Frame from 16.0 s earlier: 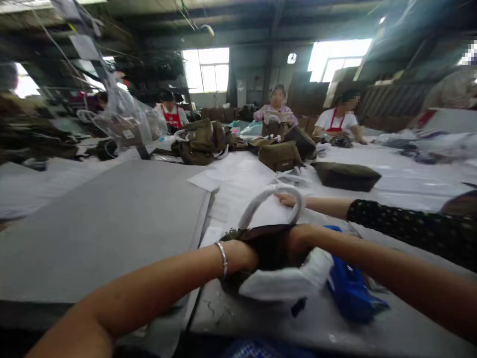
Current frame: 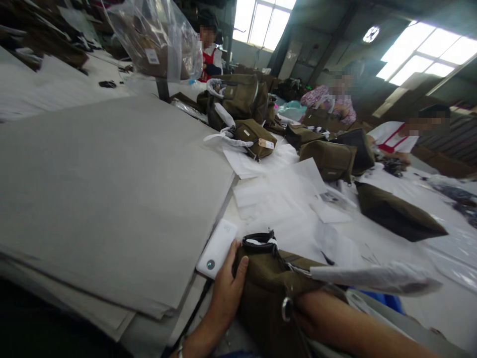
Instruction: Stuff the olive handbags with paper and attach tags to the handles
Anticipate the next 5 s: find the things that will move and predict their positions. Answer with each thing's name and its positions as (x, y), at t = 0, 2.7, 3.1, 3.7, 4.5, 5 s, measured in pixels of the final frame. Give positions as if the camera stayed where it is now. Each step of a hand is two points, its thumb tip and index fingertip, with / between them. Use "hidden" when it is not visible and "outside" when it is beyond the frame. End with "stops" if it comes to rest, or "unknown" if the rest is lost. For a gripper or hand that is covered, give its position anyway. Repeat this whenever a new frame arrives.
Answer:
olive handbag with white-wrapped handles: (274, 296) (274, 290) (283, 291) (336, 347) stops
grey sheet of stuffing paper: hidden hidden outside outside (384, 282) (375, 264)
left hand: (247, 257)/(239, 241) (268, 293)/(271, 261) (264, 261)/(262, 243) unknown

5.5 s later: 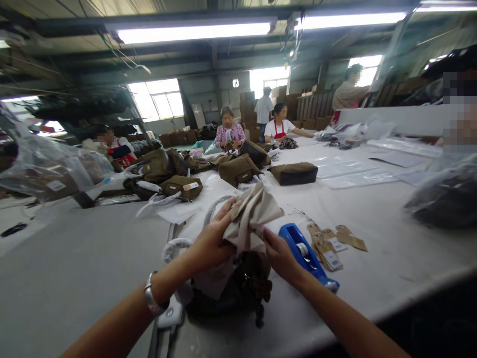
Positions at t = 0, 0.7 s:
olive handbag with white-wrapped handles: (227, 290) (229, 280)
grey sheet of stuffing paper: (242, 231) (235, 292)
left hand: (230, 246)/(244, 203) (231, 278)/(245, 283)
right hand: (252, 238)/(245, 241) (259, 273)/(260, 278)

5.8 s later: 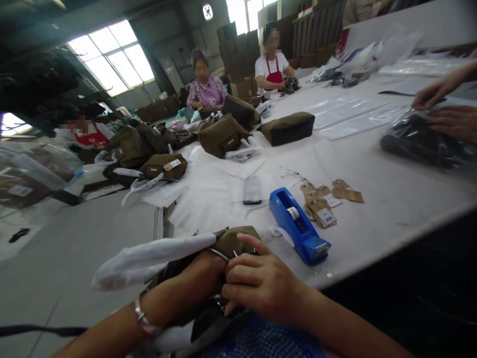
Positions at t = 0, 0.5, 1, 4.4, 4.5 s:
olive handbag with white-wrapped handles: (205, 283) (214, 279) (206, 279) (185, 287) (185, 287)
right hand: (222, 298)/(225, 291) (231, 290)/(235, 290) (235, 274)/(231, 269) unknown

